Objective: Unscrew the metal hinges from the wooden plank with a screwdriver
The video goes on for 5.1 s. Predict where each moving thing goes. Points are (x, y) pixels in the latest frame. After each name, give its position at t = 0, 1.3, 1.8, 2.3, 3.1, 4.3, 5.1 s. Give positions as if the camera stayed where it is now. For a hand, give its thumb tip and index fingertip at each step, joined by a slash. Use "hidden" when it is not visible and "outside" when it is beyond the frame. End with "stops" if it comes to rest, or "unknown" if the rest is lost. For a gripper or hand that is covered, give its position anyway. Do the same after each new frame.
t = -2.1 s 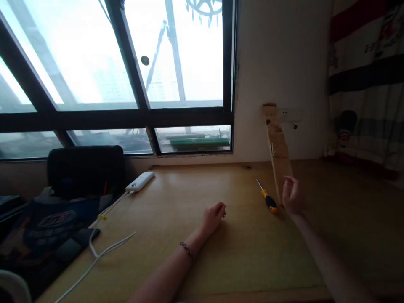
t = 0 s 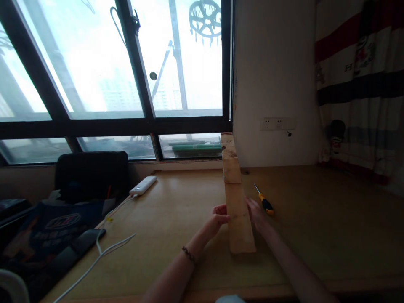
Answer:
long wooden plank: (235, 194) (233, 201) stops
yellow and black screwdriver: (264, 201) (264, 201) (262, 197) (251, 173) (251, 162) (236, 168) (233, 168)
small wooden square: (232, 173) (229, 182) (229, 182) (229, 182) (222, 176) (213, 185) (212, 186)
left hand: (231, 220)/(235, 206) (230, 221)/(233, 212) (227, 212)/(224, 202) (227, 195)/(227, 185) (221, 185)/(220, 179) (221, 186)/(221, 186) (221, 186)/(222, 185)
right hand: (245, 198)/(241, 198) (240, 201)/(236, 202) (262, 204)/(258, 197) (254, 173)/(252, 168) (251, 157)/(249, 160) (234, 165)/(234, 168) (227, 169)/(232, 172)

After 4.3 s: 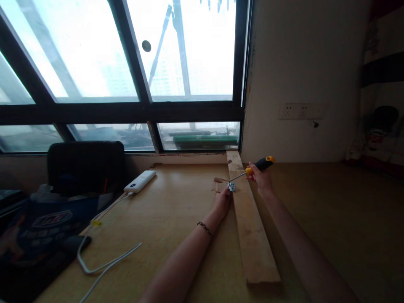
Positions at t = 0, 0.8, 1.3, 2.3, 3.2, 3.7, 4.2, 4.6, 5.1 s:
yellow and black screwdriver: (254, 168) (250, 169) (251, 168) (251, 168) stops
left hand: (230, 187)/(230, 187) (231, 188)/(231, 186) (230, 187)/(231, 187) (229, 191)/(231, 195) (230, 191)/(232, 192) (229, 192)/(233, 192) (230, 192)/(233, 194) (231, 191)/(233, 199) (229, 191)/(231, 199)
right hand: (250, 163)/(249, 167) (241, 169)/(246, 172) (242, 169)/(247, 170) (243, 168)/(248, 171) (238, 175)/(239, 167) (240, 171)/(244, 166) (238, 169)/(246, 171) (239, 166)/(248, 170) (238, 171)/(243, 170)

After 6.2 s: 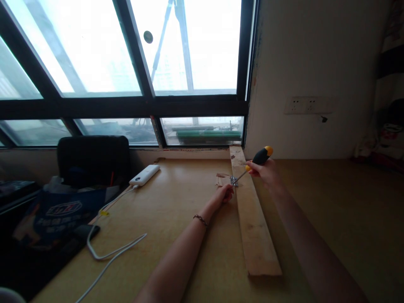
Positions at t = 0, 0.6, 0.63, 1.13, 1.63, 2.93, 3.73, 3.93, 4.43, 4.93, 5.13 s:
yellow and black screwdriver: (254, 163) (266, 170) (265, 175) (264, 201) (265, 191) stops
right hand: (247, 163)/(251, 163) (262, 173)/(260, 168) (263, 178)/(259, 173) (268, 193)/(258, 186) (231, 191)/(230, 174) (229, 192)/(230, 178) (230, 192)/(229, 178) (230, 192)/(230, 178) (230, 192)/(232, 177) (230, 191)/(233, 178) (230, 190)/(234, 182)

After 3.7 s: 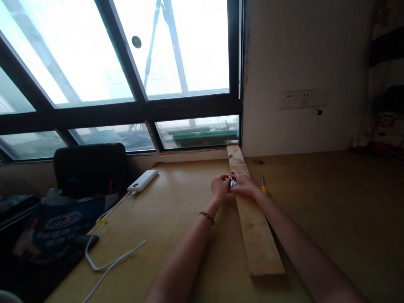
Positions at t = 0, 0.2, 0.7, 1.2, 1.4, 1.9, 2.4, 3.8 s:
right hand: (229, 192)/(228, 178) (229, 192)/(228, 177) (229, 192)/(230, 177) (228, 190)/(231, 177) (229, 190)/(232, 181) stops

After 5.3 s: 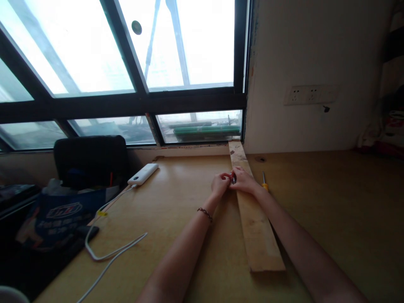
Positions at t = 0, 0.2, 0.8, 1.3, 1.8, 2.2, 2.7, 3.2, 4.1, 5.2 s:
small wooden square: hidden hidden (202, 189) (181, 186) (181, 188) (173, 194) stops
left hand: (231, 180)/(231, 178) (232, 182)/(231, 182) (207, 186)/(199, 186) (187, 184)/(181, 182) (191, 186)/(188, 186) (189, 184)/(189, 179) (232, 201)/(232, 202) (227, 198)/(227, 195) (198, 186)/(196, 186) (199, 185)/(198, 180)
right hand: (230, 186)/(232, 177) (230, 187)/(231, 178) (235, 175)/(229, 175) (234, 174)/(228, 172) (233, 175)/(227, 173) (234, 173)/(228, 171) (234, 201)/(236, 200) (235, 203)/(236, 194) (232, 209)/(229, 202) (267, 190)/(267, 188)

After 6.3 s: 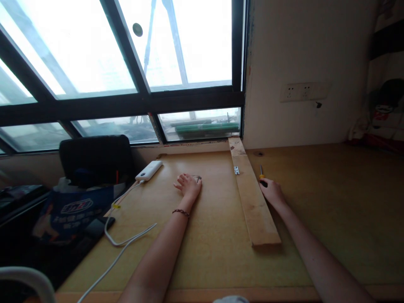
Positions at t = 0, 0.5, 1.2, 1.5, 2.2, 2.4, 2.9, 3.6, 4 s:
yellow and black screwdriver: (263, 179) (263, 179) (267, 169) (268, 171) (283, 161) (277, 147) (251, 142) (249, 145) (245, 144)
left hand: (199, 180)/(187, 174) (200, 179)/(192, 174) (199, 178)/(193, 172) (203, 176)/(200, 169) unknown
right hand: (260, 183)/(258, 180) (265, 182)/(260, 177) (272, 171)/(270, 164) (273, 171)/(271, 163) (279, 163)/(279, 160) (273, 148)/(275, 153) (247, 141)/(251, 147) (243, 143)/(247, 149) (239, 148)/(241, 144)

